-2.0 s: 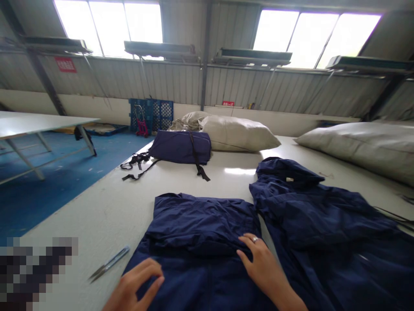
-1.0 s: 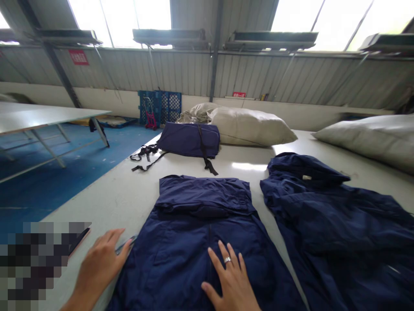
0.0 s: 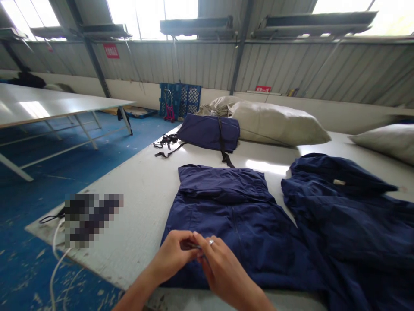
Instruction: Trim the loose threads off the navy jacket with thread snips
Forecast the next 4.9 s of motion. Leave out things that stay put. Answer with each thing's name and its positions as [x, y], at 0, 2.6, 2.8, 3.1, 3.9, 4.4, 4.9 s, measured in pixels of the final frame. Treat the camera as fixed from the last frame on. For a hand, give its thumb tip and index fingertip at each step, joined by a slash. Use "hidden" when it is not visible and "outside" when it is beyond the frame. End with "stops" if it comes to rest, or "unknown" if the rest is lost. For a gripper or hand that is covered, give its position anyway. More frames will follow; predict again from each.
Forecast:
thread snips: [194, 246] hidden hidden hidden hidden [208, 250] [205, 254]
navy zip jacket: [228, 226] hidden hidden hidden hidden [221, 228] [218, 228]

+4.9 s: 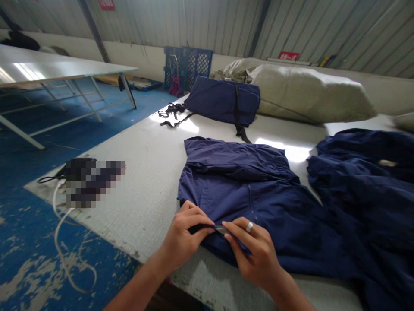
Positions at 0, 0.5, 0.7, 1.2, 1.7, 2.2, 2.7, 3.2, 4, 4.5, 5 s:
thread snips: [224, 231] [222, 230] [222, 230] [222, 231] [226, 228] [232, 241] [223, 262] [224, 283] [218, 280] [215, 277] [220, 248]
navy zip jacket: [245, 201] [244, 201] [244, 201] [244, 202] [244, 202] [244, 203] [246, 206] [242, 217] [241, 209] [241, 208] [243, 201]
left hand: [214, 226]/[217, 227] [215, 228]/[217, 229] [214, 227]/[217, 228] [214, 228]/[217, 230] [215, 228]/[218, 228] [215, 236]/[214, 235] [192, 210]/[190, 217] [203, 205]/[204, 200] [203, 199]/[200, 198] [201, 186]/[201, 187] [200, 183]/[201, 171]
right hand: [231, 235]/[221, 225] [231, 234]/[221, 224] [231, 234]/[221, 225] [230, 235]/[220, 226] [233, 232]/[224, 224] [217, 242]/[221, 240] [221, 259]/[218, 264] [219, 289]/[216, 288] [205, 296]/[211, 291] [214, 267]/[212, 271] [219, 254]/[212, 234]

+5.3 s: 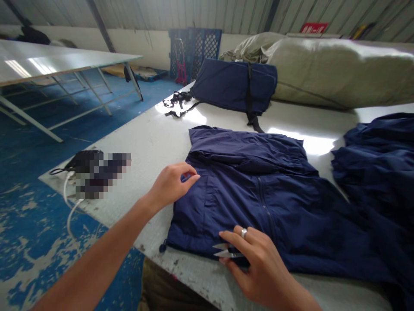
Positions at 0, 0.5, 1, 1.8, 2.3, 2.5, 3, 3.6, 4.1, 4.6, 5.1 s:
thread snips: [230, 251] [233, 256] [254, 248] [266, 229] [281, 228] [285, 240] [259, 286] [244, 306] [256, 251] [270, 239] [290, 260]
navy zip jacket: [256, 199] [256, 200] [255, 197] [255, 197] [254, 196] [253, 197] [252, 196] [253, 198] [253, 198] [251, 201] [246, 200]
left hand: [198, 177]/[197, 178] [183, 246]/[179, 236] [182, 232]/[182, 225] [191, 214]/[194, 223] [178, 226]/[178, 234] [166, 234]/[175, 244] [161, 239]/[165, 252] [175, 245]/[182, 253] [201, 236]/[204, 240] [209, 212]/[185, 223] [199, 194]/[177, 207]
right hand: [231, 253]/[221, 237] [236, 254]/[227, 250] [237, 236]/[234, 240] [248, 217]/[246, 221] [262, 215]/[259, 220] [255, 229]/[257, 229] [257, 249]/[246, 257] [251, 273]/[232, 269] [237, 253]/[238, 252] [248, 241]/[260, 257] [265, 260]/[267, 266]

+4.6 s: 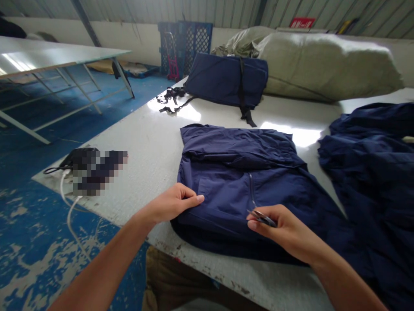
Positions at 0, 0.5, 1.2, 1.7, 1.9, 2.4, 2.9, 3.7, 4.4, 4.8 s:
thread snips: [264, 219] [281, 235] [290, 223] [283, 223] [281, 224] [295, 243] [256, 227] [256, 229] [252, 230] [251, 230]
left hand: [208, 199]/[186, 211] [197, 184]/[177, 197] [235, 221]/[242, 213] [240, 223]/[240, 213] [241, 232]/[241, 213] [240, 236]/[239, 203] [238, 236]/[241, 206] [238, 236]/[244, 211] stops
right hand: [244, 221]/[255, 235] [260, 237]/[262, 243] [276, 221]/[280, 238] [269, 220]/[273, 236] [264, 219]/[270, 236] [286, 245]/[277, 222] [259, 229]/[254, 224] [258, 230]/[251, 222] [256, 231]/[252, 224] [255, 231]/[251, 224]

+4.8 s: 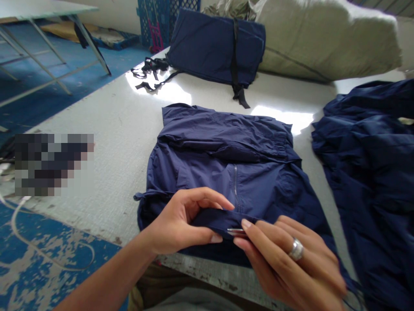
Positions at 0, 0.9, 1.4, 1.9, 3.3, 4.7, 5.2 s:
thread snips: [241, 232] [240, 233] [240, 234] [241, 235] [240, 235] [243, 235] [264, 234]
right hand: [245, 233]/[241, 227] [244, 233]/[240, 228] [244, 234]/[241, 229] [246, 234]/[241, 229] [246, 235]/[240, 228] [249, 233]/[242, 230] [241, 234]/[246, 219]

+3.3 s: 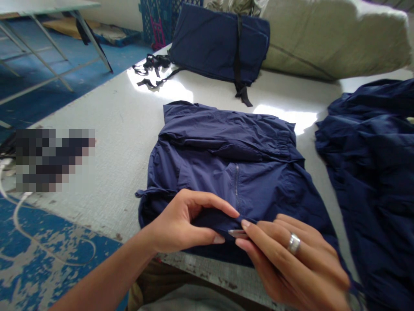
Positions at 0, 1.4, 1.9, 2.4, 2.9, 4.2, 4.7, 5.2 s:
thread snips: [242, 234] [245, 234] [266, 234] [281, 222] [273, 213] [292, 217] [269, 230] [260, 227]
left hand: [230, 245]/[238, 217] [230, 245]/[238, 217] [233, 246]/[237, 212] [229, 223]/[247, 217] [243, 246]/[237, 240] [256, 238]/[253, 233] [253, 239]/[248, 232] [250, 237]/[242, 231]
right hand: [247, 234]/[241, 227] [251, 232]/[244, 229] [243, 233]/[248, 218] [250, 217]/[251, 221] [242, 212]/[245, 216] [280, 219]/[275, 207] [271, 233]/[265, 223] [269, 227]/[262, 224]

